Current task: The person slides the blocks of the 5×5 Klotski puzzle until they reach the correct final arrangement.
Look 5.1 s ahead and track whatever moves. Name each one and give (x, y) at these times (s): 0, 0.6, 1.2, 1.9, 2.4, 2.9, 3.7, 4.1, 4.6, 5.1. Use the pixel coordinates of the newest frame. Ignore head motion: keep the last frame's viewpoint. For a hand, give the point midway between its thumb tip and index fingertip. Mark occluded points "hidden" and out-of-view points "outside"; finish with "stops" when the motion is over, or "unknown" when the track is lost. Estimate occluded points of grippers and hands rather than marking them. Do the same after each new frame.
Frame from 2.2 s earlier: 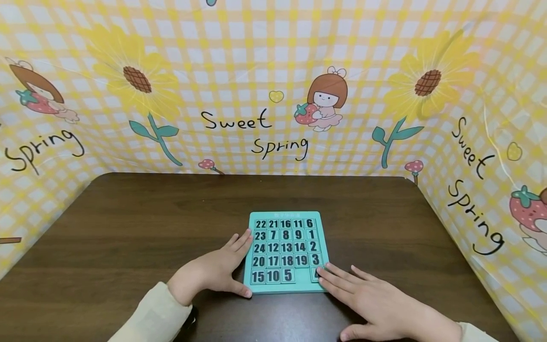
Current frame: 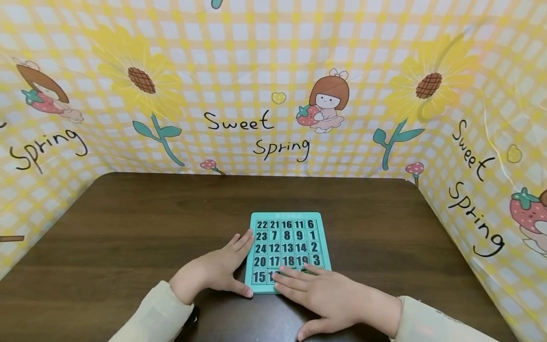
teal number 10 tile: (274, 277) (284, 277) (290, 277) hidden hidden hidden hidden hidden hidden (289, 276)
teal number 15 tile: (259, 277) (259, 277) (259, 277) (259, 276) (267, 276) (274, 277) stops
teal number 20 tile: (260, 262) (260, 262) (260, 262) (260, 262) (260, 262) (260, 262) (260, 262) (260, 264) (260, 272) (259, 276)
right hand: (276, 305) (282, 306) (290, 303) (266, 301) unknown

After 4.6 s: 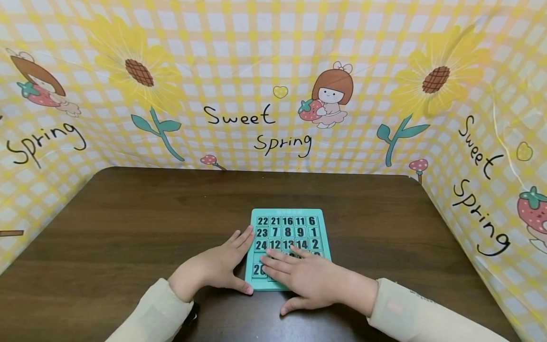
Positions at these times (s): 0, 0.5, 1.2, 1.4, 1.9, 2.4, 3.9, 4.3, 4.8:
teal number 24 tile: (261, 245) (261, 245) (261, 252) (261, 254) (260, 258) stops
teal number 23 tile: (262, 233) (262, 233) (262, 233) (262, 233) (262, 233) hidden (261, 245) stops
right hand: (261, 286) (261, 265) unknown

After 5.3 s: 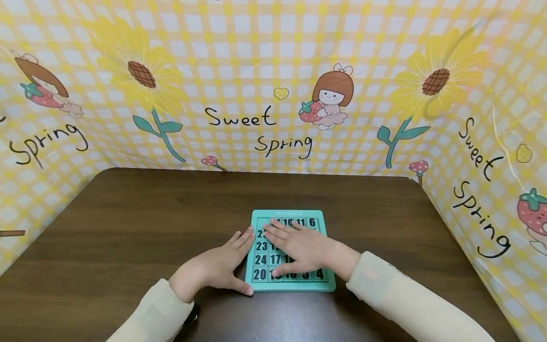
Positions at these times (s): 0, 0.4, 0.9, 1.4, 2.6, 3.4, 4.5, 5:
teal number 21 tile: (276, 221) (273, 222) (270, 222) hidden (264, 222) stops
teal number 16 tile: (288, 222) hidden hidden hidden hidden (276, 222) stops
teal number 11 tile: (301, 222) hidden hidden hidden hidden hidden (290, 222) (288, 222)

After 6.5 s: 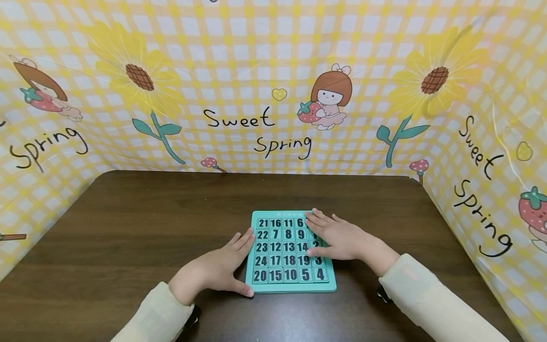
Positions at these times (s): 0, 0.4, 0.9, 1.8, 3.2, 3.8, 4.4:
teal number 1 tile: (314, 235) (314, 235) (314, 235) (313, 223) stops
teal number 2 tile: (316, 245) (316, 245) (316, 245) (316, 245) (314, 237) stops

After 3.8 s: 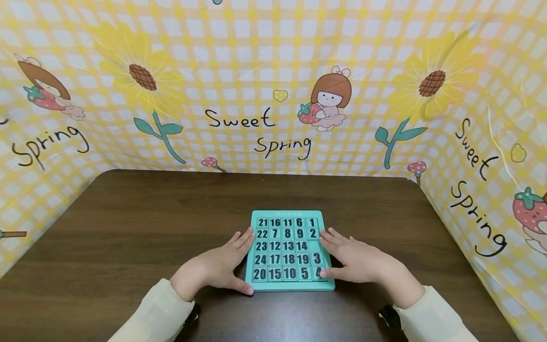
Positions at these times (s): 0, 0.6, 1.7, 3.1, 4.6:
teal number 3 tile: (317, 258) hidden (314, 244) stops
teal number 4 tile: (319, 273) (319, 273) (319, 273) (318, 271) (316, 259)

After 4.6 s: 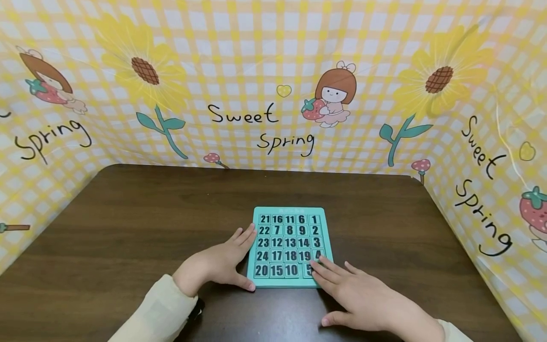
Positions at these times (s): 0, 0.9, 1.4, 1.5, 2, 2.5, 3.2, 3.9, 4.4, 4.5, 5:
teal number 10 tile: (291, 270) (291, 270) (292, 270) (294, 270) (306, 271) (305, 270) hidden hidden hidden hidden hidden

